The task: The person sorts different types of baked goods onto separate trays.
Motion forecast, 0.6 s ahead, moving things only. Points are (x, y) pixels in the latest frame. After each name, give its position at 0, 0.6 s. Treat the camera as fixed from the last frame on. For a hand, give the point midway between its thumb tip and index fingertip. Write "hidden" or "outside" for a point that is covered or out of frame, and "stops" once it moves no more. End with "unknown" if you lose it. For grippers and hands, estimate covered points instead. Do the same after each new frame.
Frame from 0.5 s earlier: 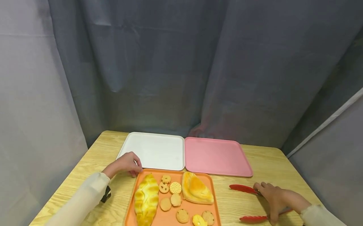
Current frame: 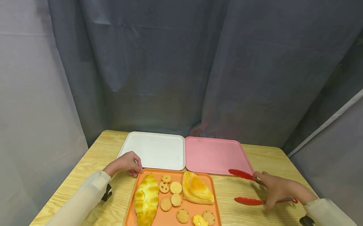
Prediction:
red kitchen tongs: (261, 191) (225, 163)
right hand: (262, 188) (226, 162)

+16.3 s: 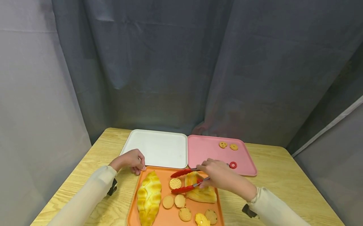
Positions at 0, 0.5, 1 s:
round patterned biscuit: (175, 183) (173, 183) (175, 174)

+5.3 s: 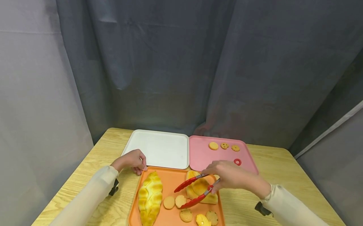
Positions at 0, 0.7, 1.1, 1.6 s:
red kitchen tongs: (206, 182) (204, 182) (204, 180) (204, 174)
plain round cookie: (180, 201) (179, 197) (179, 193) (178, 184)
right hand: (210, 182) (207, 183) (207, 181) (208, 174)

